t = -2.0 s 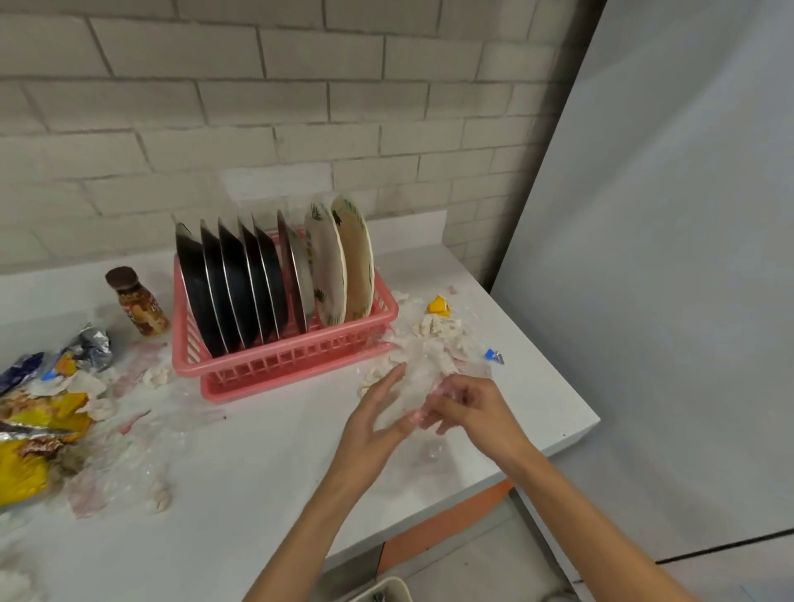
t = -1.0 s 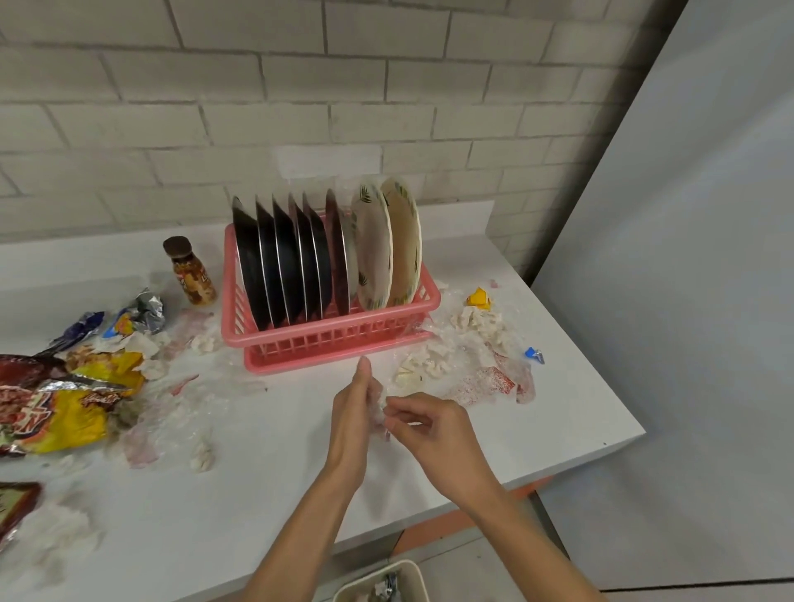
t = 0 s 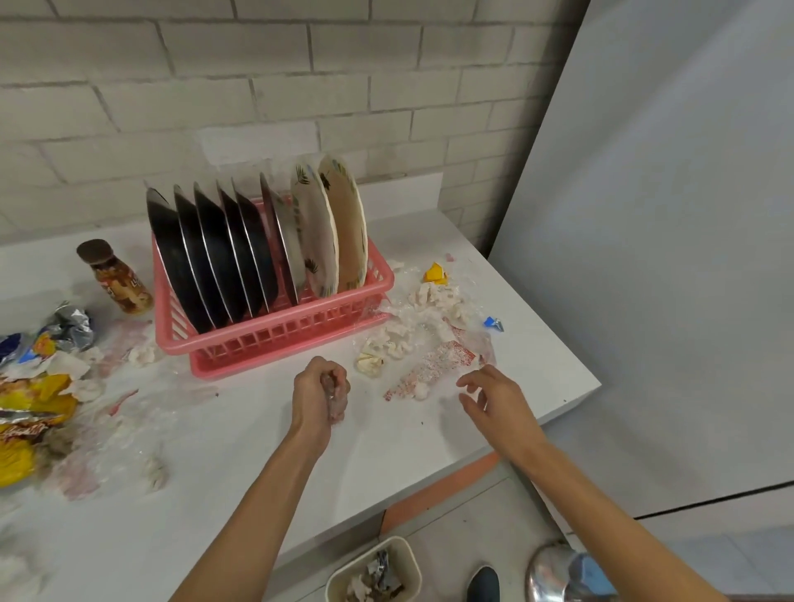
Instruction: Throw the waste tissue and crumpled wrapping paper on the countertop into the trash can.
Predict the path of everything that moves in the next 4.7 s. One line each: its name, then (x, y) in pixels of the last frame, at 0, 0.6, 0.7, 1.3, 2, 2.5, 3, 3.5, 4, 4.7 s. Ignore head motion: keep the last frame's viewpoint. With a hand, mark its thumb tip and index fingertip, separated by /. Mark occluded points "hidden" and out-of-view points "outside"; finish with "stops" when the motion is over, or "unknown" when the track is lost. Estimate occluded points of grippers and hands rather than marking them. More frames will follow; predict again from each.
clear crumpled plastic wrapper: (331, 391) hidden hidden hidden (361, 403) (382, 407) (399, 412) (354, 378) (364, 359) (342, 358)
clear plastic wrapper with red print: (429, 364) (422, 366) (417, 367) (438, 348) (440, 349) (404, 359) (413, 362) (445, 373) (399, 424) (396, 441)
left hand: (336, 375)/(344, 388) (343, 402)/(337, 431) (341, 401)/(337, 429) (339, 398)/(336, 427) (365, 350)/(370, 344) (395, 370)/(411, 364) (424, 394)/(431, 364) (357, 333)/(368, 337) (373, 317)/(382, 333) (381, 337)/(363, 353)
right hand: (463, 396)/(458, 387) (444, 367)/(441, 371) (438, 369)/(435, 371) (474, 339)/(461, 336) (484, 331)/(469, 330) (403, 361)/(393, 354) (425, 350)/(404, 312) (442, 362)/(434, 371) (374, 402)/(366, 409) (347, 429)/(343, 419)

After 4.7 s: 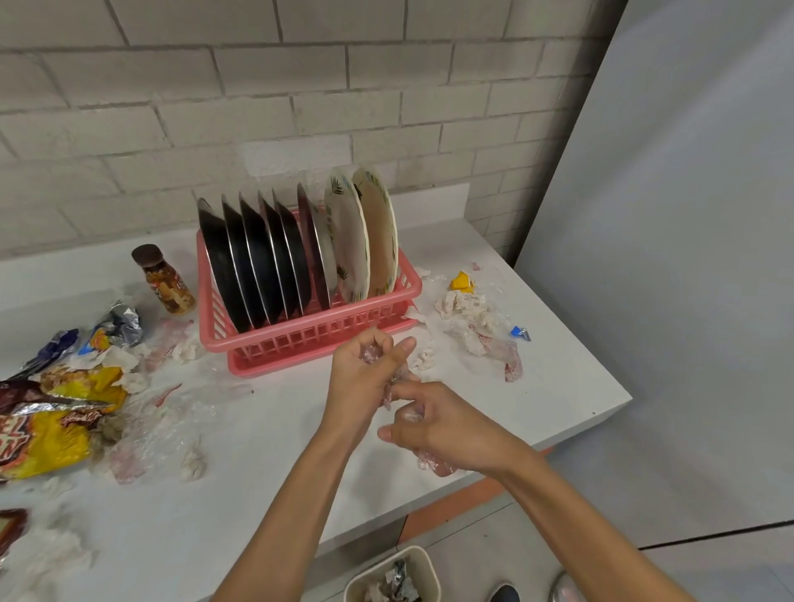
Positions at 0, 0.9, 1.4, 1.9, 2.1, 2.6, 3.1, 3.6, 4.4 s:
clear crumpled plastic wrapper: (375, 359) (381, 445) (385, 497) outside outside outside outside outside outside
clear plastic wrapper with red print: (424, 443) (434, 416) (466, 449) (565, 590) outside (494, 601) outside outside (409, 594)
left hand: (413, 340)/(395, 355) (359, 361)/(351, 416) (376, 421)/(397, 414) (474, 527)/outside outside outside outside outside/(387, 595) outside
right hand: (379, 427)/(375, 417) (402, 351)/(439, 401) (456, 428)/(429, 415) (534, 551)/(529, 550) (573, 592)/(558, 599) (490, 599)/(479, 580) (415, 601)/(421, 593) outside/(401, 589) (416, 584)/(408, 580)

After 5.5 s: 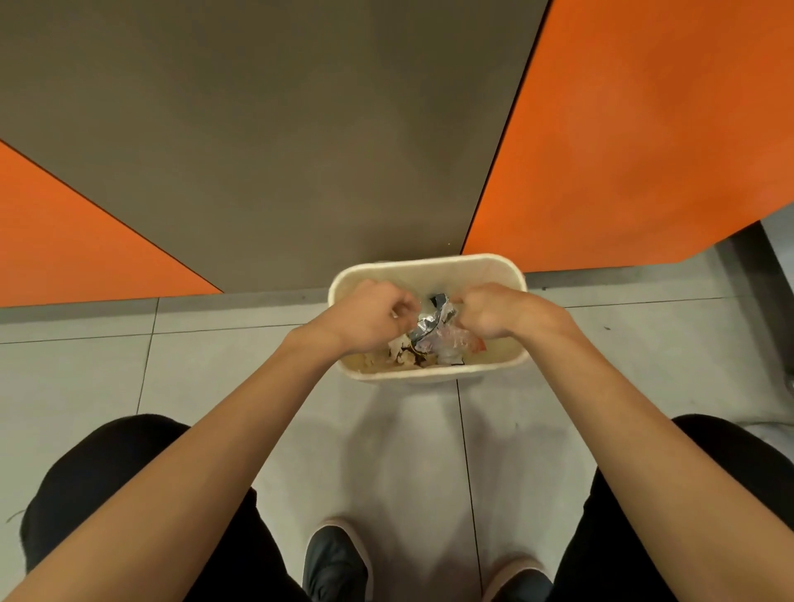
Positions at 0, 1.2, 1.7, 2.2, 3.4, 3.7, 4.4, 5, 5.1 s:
yellow-stained tissue ball: hidden hidden hidden hidden hidden hidden hidden (417, 287) (416, 308)
crumpled white tissue: hidden hidden hidden hidden hidden hidden hidden (520, 258) (491, 272)

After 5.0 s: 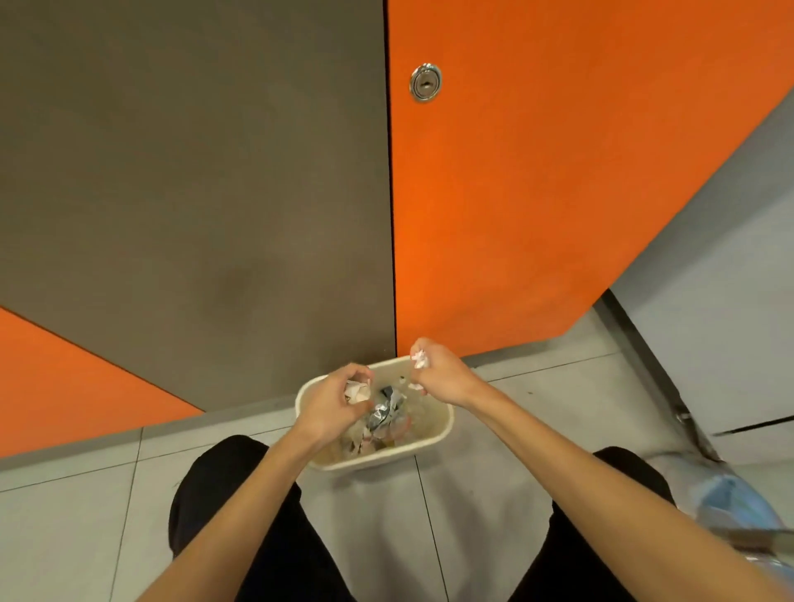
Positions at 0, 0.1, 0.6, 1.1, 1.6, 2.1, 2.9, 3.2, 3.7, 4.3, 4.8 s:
yellow-stained tissue ball: (357, 392) (361, 406) (376, 406) stops
crumpled white tissue: (419, 365) (407, 374) (406, 408) (400, 421) stops
left hand: (373, 407)/(378, 380) (374, 423)/(382, 397) (358, 429)/(369, 409) (362, 409)/(375, 397) (457, 213)/(508, 217) unknown
right hand: (413, 375)/(409, 366) (406, 386)/(399, 377) (401, 411)/(389, 397) (403, 397)/(394, 394) (658, 198)/(627, 222) unknown

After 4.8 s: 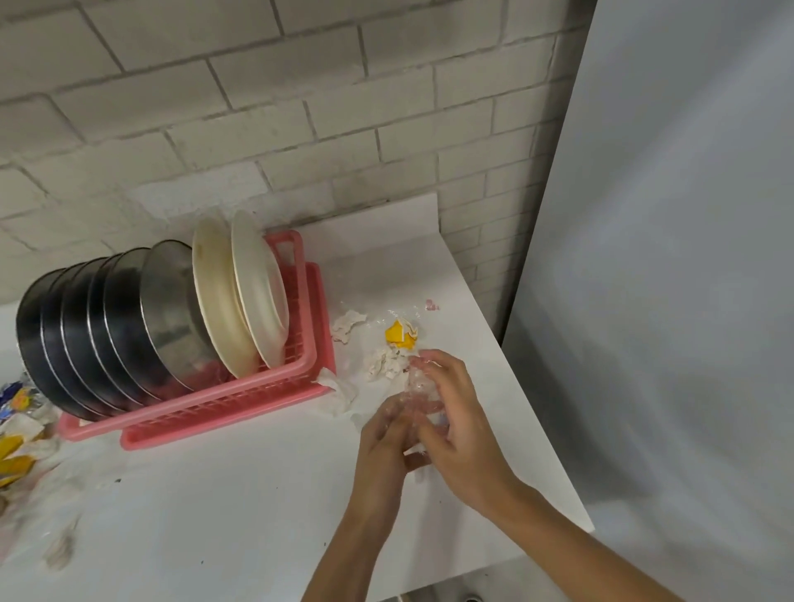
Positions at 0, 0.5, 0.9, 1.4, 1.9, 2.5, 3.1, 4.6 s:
clear plastic wrapper with red print: (421, 400) (401, 408) (364, 421) (325, 434) (292, 446) (303, 452) (307, 449) outside
long pink-stained white tissue: (389, 437) (389, 437) (389, 437) (389, 437) (389, 437) (361, 446) (398, 442) outside
left hand: (410, 411)/(432, 393) (384, 382)/(436, 380) (386, 390)/(416, 374) (357, 393)/(379, 418) (313, 423)/(305, 454) (319, 435)/(315, 462) (321, 436)/(320, 464) outside
right hand: (411, 404)/(405, 360) (384, 396)/(392, 403) (386, 380)/(375, 363) (355, 421)/(348, 409) (438, 444)/(426, 431) (376, 464)/(370, 432) (369, 448)/(406, 463) outside

